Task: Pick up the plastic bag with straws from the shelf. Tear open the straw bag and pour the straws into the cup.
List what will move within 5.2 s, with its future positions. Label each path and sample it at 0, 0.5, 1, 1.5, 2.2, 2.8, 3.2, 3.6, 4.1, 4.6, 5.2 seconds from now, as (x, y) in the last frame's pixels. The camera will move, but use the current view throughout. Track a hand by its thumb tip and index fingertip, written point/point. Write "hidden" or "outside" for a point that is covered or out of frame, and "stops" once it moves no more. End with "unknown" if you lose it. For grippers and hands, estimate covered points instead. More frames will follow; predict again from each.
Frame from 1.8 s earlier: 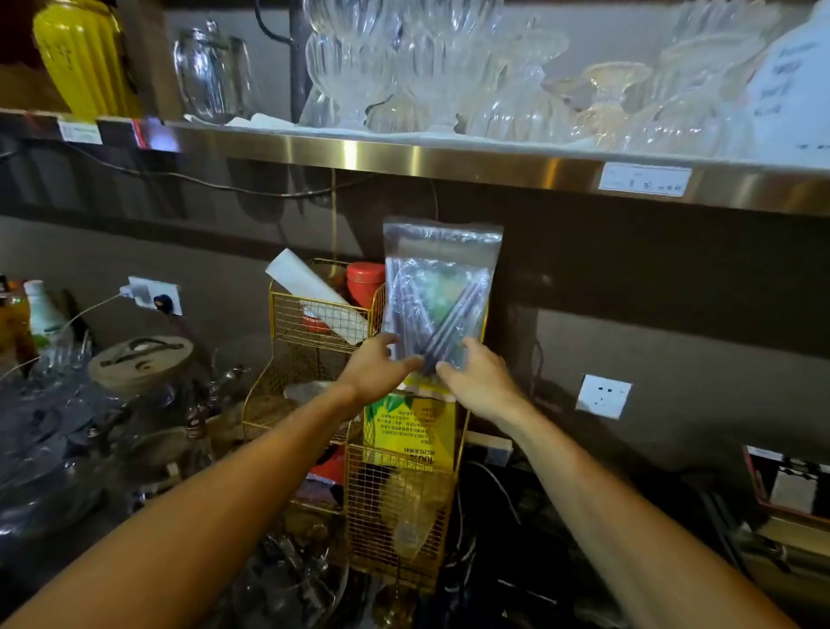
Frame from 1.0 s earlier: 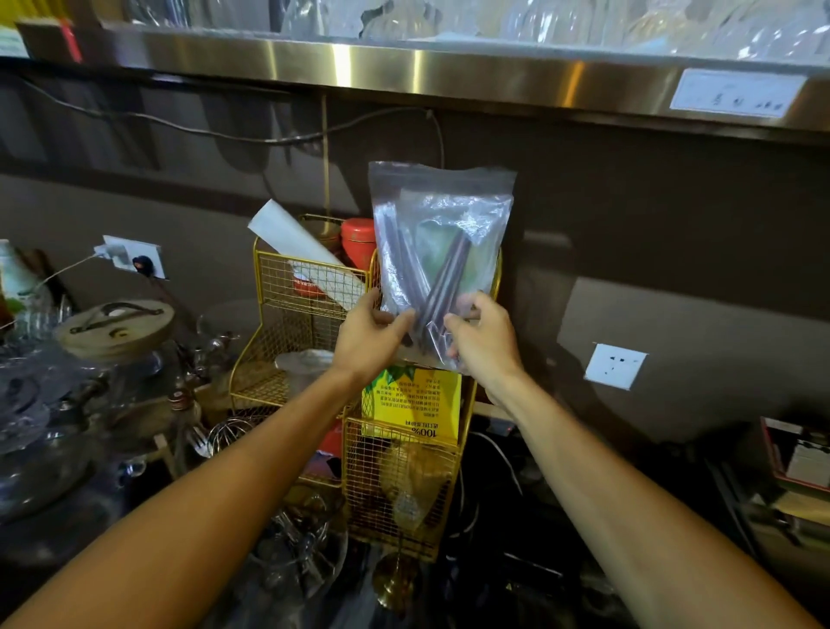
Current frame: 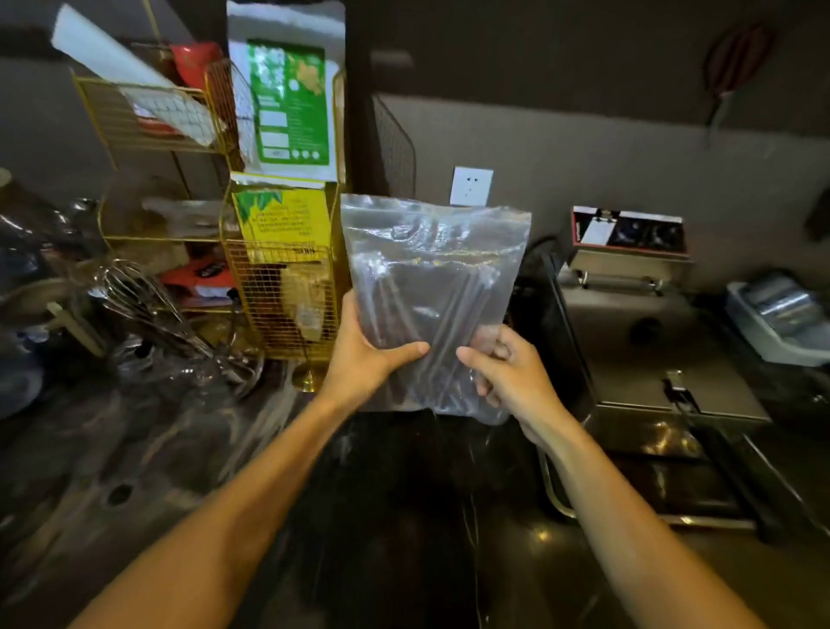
clear plastic zip bag: (432, 305) (471, 423) (473, 453) (511, 430) (521, 471) (509, 472) (506, 472) (504, 476) (506, 471) (505, 468) (512, 473)
bunch of wrapped brown straws: (428, 331) (467, 445) (468, 465) hidden hidden hidden hidden hidden hidden hidden hidden
left hand: (427, 351)/(379, 292) (454, 446)/(441, 423) (440, 428)/(436, 411) (486, 434)/(491, 422) (498, 420)/(508, 437) (494, 436)/(504, 439) (494, 435)/(504, 441) (499, 435)/(509, 445) (480, 441)/(483, 445) (481, 431)/(489, 430) (491, 421)/(497, 419)
right hand: (462, 351)/(471, 348) (505, 466)/(509, 467) (538, 445)/(540, 445) (511, 381)/(498, 407) (507, 416)/(506, 438) (504, 426)/(504, 447) (507, 433)/(507, 451) (509, 434)/(506, 452) (521, 452)/(524, 471) (525, 447)/(527, 464) (550, 451)/(553, 473)

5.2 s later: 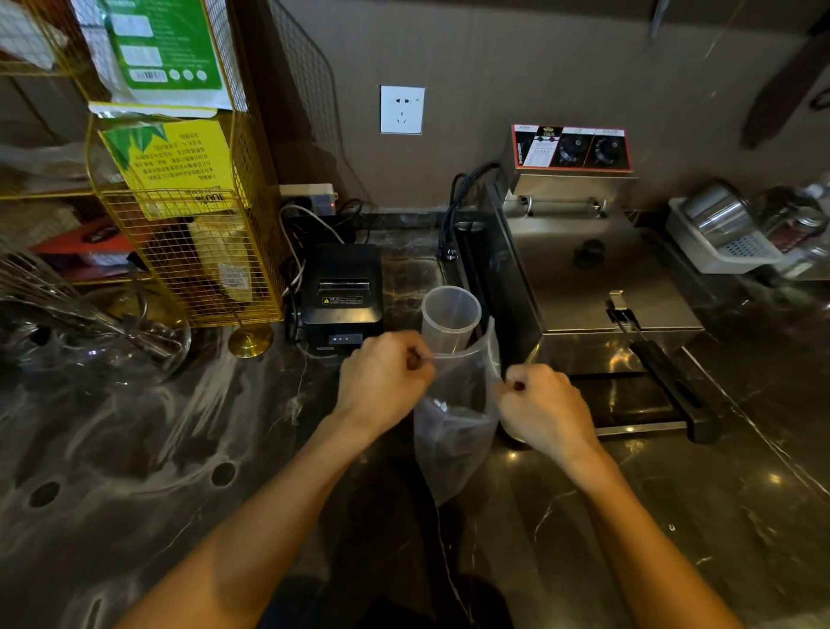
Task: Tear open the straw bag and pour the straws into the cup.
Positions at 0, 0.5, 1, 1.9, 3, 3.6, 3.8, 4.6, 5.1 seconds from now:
clear plastic zip bag: (456, 412) (456, 412) (456, 395) (450, 382) (566, 299) (541, 261) (527, 256) (514, 234) (525, 200)
bunch of wrapped brown straws: hidden hidden (450, 417) (454, 403) (553, 349) (548, 320) (533, 315) (490, 307) (471, 301)
left hand: (432, 363)/(438, 360) (412, 348)/(411, 357) (419, 352)/(419, 348) (390, 332)/(399, 333) (481, 303)/(496, 306) (484, 305)/(499, 304) (480, 309)/(496, 305) (473, 307)/(494, 302) (492, 296)/(518, 292)
right hand: (494, 386)/(498, 406) (508, 361)/(514, 385) (473, 370)/(471, 397) (538, 415)/(536, 421) (669, 290)/(664, 289) (616, 200)/(610, 199) (587, 205)/(591, 188) (570, 216)/(557, 199) (596, 175)/(579, 157)

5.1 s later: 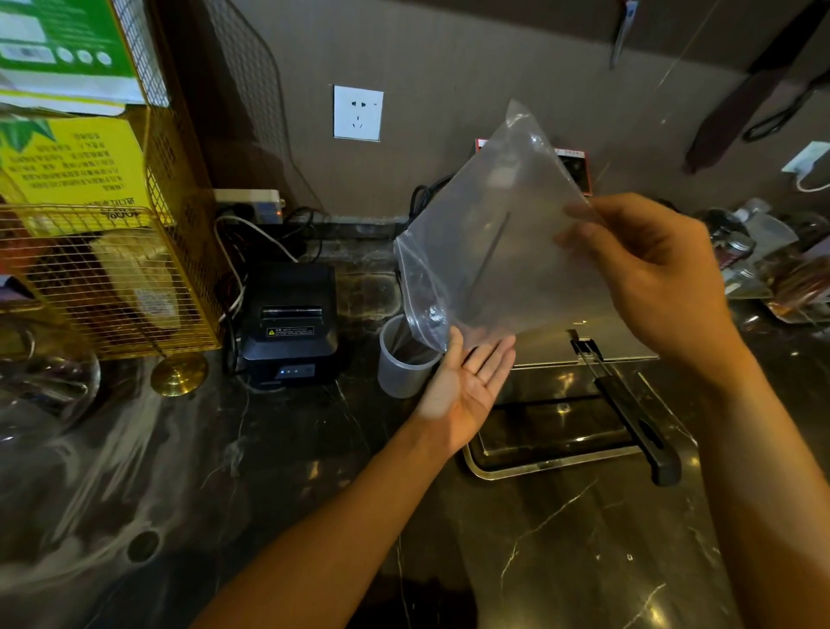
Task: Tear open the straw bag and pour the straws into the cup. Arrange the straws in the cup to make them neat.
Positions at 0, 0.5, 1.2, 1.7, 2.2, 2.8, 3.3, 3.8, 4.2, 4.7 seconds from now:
clear plastic zip bag: (499, 240) (469, 250) (471, 247) (501, 227) (574, 227) (518, 441) (552, 520) (560, 518) (581, 515) (581, 515)
bunch of wrapped brown straws: (434, 332) (423, 329) (415, 326) (422, 324) stops
left hand: (459, 335)/(487, 330) (437, 343)/(457, 336) (442, 336)/(466, 338) (458, 334)/(479, 335) (489, 348)/(502, 342) (471, 461)/(473, 436) (525, 530)/(515, 520) (520, 516)/(497, 538) (474, 427)/(459, 430) (403, 339)/(379, 329)
right hand: (581, 227)/(564, 205) (556, 242)/(538, 221) (535, 231)/(513, 222) (580, 217)/(558, 199) (721, 277)/(707, 251) (612, 523)/(603, 517) (632, 592)/(632, 593) (627, 590)/(660, 617) (521, 466)/(528, 475) (442, 365)/(448, 360)

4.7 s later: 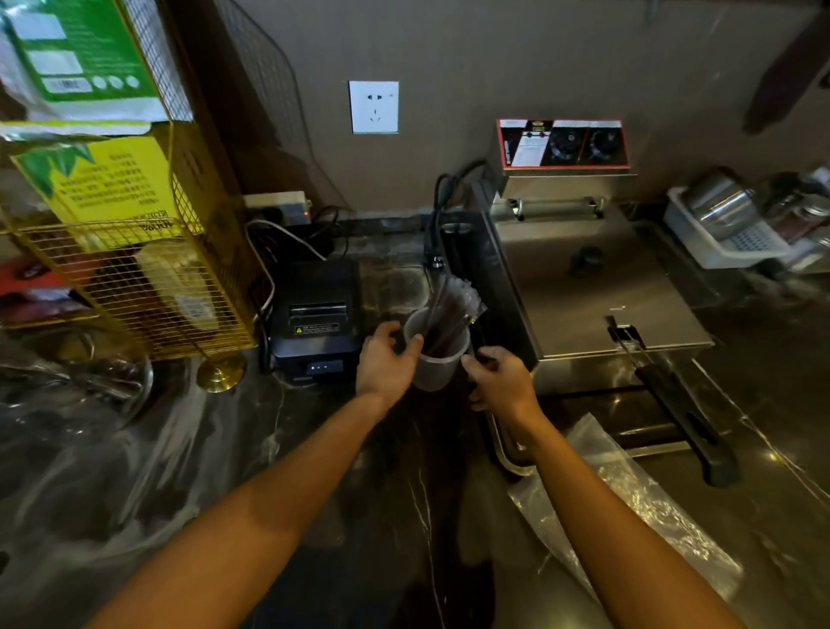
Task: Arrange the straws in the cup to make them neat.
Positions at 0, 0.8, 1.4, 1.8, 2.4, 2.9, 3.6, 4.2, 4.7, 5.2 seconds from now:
bunch of wrapped brown straws: (449, 315) (436, 352) (431, 410) (406, 394) (400, 379) stops
translucent plastic cup: (436, 351) (414, 389) (419, 446) (403, 420) stops
single wrapped brown straw: hidden hidden (445, 344) (445, 344) (445, 344) (440, 354) (423, 334) (391, 375) (426, 414) (431, 340)
left hand: (424, 333)/(402, 323) (393, 377)/(395, 364) (394, 431)/(386, 428) (379, 410)/(384, 398) (369, 392)/(371, 381) (371, 399)/(369, 386) (369, 364)/(352, 350) (376, 318)/(361, 292) (375, 342)/(385, 346) (397, 350)/(417, 363)
right hand: (467, 358)/(474, 352) (435, 386)/(436, 390) (428, 410)/(422, 394) (409, 402)/(399, 376) (440, 372)/(445, 375) (437, 382)/(445, 387) (427, 389)/(423, 387) (413, 399)/(397, 378) (452, 366)/(438, 339) (429, 352)/(422, 351)

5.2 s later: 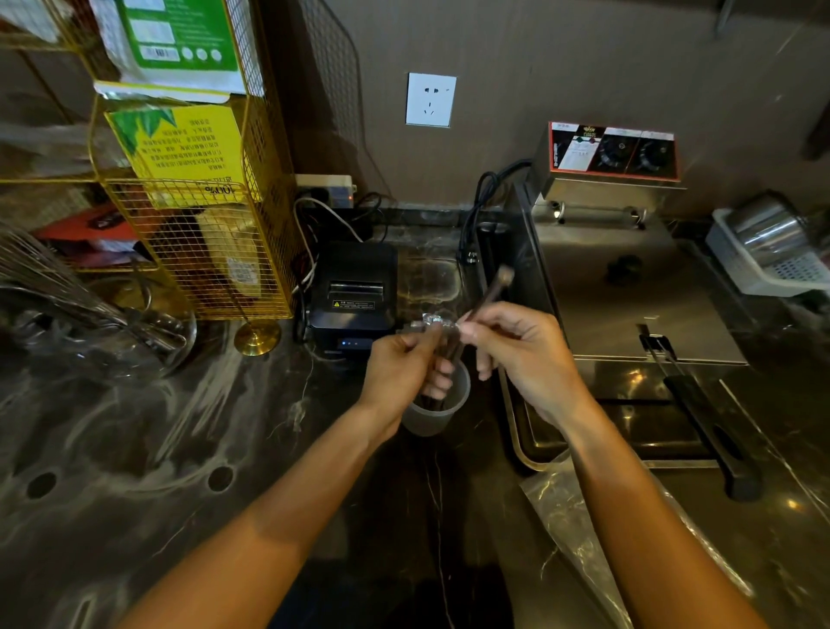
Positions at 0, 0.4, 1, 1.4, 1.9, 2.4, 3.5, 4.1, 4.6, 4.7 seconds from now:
single wrapped brown straw: (475, 315) (440, 354) hidden hidden hidden hidden hidden hidden hidden hidden
single wrapped brown straw: hidden hidden hidden hidden hidden hidden hidden (437, 344) (400, 295) (408, 305)
left hand: (434, 328)/(451, 343) (394, 349)/(388, 343) (417, 353)/(419, 348) (418, 346)/(416, 357) (439, 372)/(425, 336) (432, 362)/(418, 343) (441, 351)/(426, 311) (431, 324)/(438, 320) (325, 275)/(332, 278) (336, 286)/(342, 289)
right hand: (467, 331)/(460, 330) (444, 356)/(439, 357) (439, 360)/(444, 354) (447, 346)/(442, 352) (454, 355)/(452, 357) (466, 349)/(470, 351) (465, 351)/(462, 353) (461, 357)/(465, 345) (470, 356)/(467, 339) (466, 346)/(462, 331)

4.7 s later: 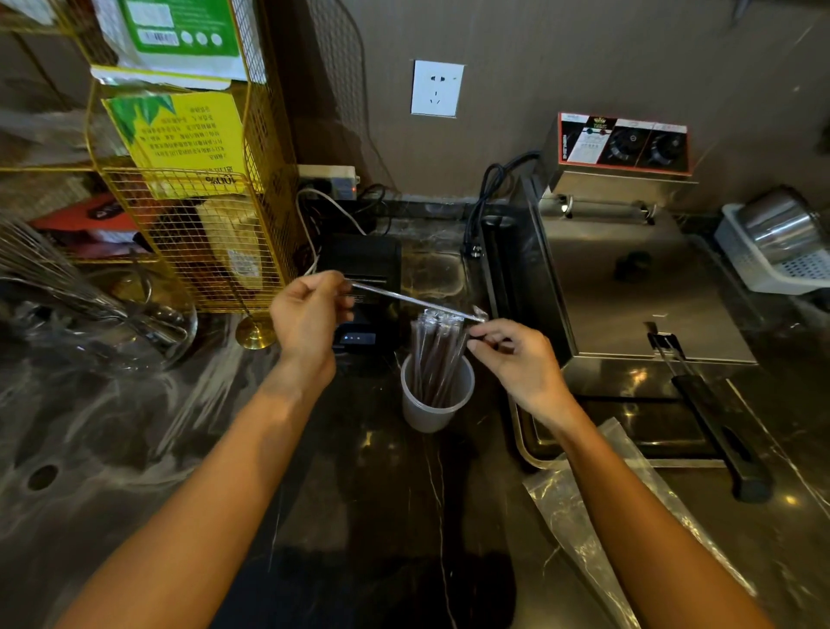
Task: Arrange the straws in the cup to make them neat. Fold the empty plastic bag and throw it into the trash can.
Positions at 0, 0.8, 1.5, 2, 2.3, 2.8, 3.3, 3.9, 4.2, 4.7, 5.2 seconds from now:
clear plastic zip bag: (612, 532) (612, 532) (612, 532) (612, 532) (612, 532) (612, 532) (612, 532) (612, 532) (612, 532) (825, 622) outside
bunch of wrapped brown straws: (437, 355) (437, 355) (438, 355) (441, 355) (443, 355) (442, 355) (463, 304) (471, 296) stops
translucent plastic cup: (436, 394) (436, 394) (436, 394) (436, 394) (436, 394) (436, 394) (462, 343) (469, 333) stops
single wrapped brown straw: (412, 301) (461, 324) hidden hidden hidden hidden hidden hidden hidden hidden hidden
left hand: (339, 281)/(345, 284) (402, 333)/(410, 335) (421, 364)/(417, 345) (422, 345)/(419, 343) (424, 332)/(431, 313) (415, 364)/(407, 352) (431, 317)/(434, 318) (440, 311)/(446, 314) (452, 334)/(433, 317) (558, 482)/(536, 465) (558, 484)/(558, 482)
right hand: (471, 343)/(467, 328) (466, 332)/(453, 319) (451, 358)/(454, 356) (459, 369)/(469, 363) (460, 368)/(466, 362) (468, 373)/(463, 375) (494, 317)/(486, 317) (504, 312)/(495, 331) (504, 331)/(508, 328) (577, 489)/(587, 470) (597, 566)/(599, 533)

